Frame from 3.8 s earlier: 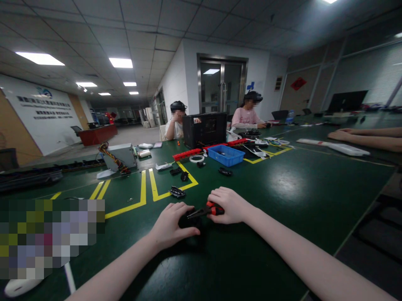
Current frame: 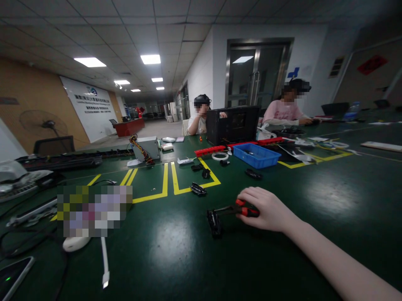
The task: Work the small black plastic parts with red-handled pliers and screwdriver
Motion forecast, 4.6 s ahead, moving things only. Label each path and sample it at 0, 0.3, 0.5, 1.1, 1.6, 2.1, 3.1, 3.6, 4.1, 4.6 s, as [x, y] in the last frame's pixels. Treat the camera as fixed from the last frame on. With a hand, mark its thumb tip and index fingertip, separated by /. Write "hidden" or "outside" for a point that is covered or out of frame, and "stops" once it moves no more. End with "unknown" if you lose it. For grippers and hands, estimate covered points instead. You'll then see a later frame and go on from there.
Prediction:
white earbud: hidden hidden hidden [178, 260] [165, 298] [167, 285] stops
right hand: [240, 214]/[238, 203] [239, 215]/[237, 205] [239, 215]/[237, 204] [239, 216]/[237, 205] [237, 216]/[234, 205] [237, 216]/[233, 206] [235, 216]/[234, 207] [236, 216]/[236, 210] [236, 217]/[238, 211] [234, 215]/[235, 207]

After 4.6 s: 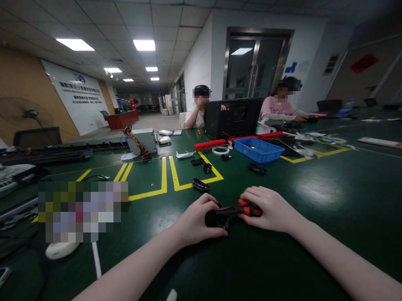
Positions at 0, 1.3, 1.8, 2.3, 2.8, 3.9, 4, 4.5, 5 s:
small black plastic part: [217, 219] [218, 218] [218, 219] [227, 219] [224, 221] [220, 221] stops
left hand: [228, 237]/[223, 214] [228, 236]/[225, 204] [228, 237]/[226, 205] [205, 246]/[211, 234] [228, 239]/[234, 207] [230, 238]/[227, 217] [230, 239]/[227, 217] [229, 240]/[226, 212] [229, 241]/[223, 213]

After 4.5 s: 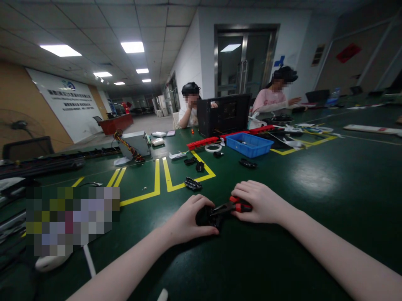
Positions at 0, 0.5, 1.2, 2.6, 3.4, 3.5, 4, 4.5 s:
left hand: [218, 235]/[216, 208] [218, 235]/[212, 210] [218, 234]/[216, 213] [218, 235]/[214, 212] [218, 236]/[212, 215] [218, 236]/[212, 215] [218, 235]/[212, 213] [218, 235]/[217, 204]

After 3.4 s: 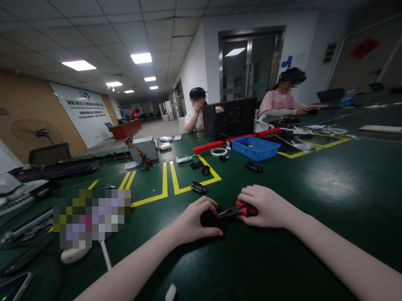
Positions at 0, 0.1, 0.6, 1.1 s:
left hand: [223, 238]/[217, 217] [223, 238]/[217, 218] [223, 237]/[216, 215] [223, 236]/[222, 207]

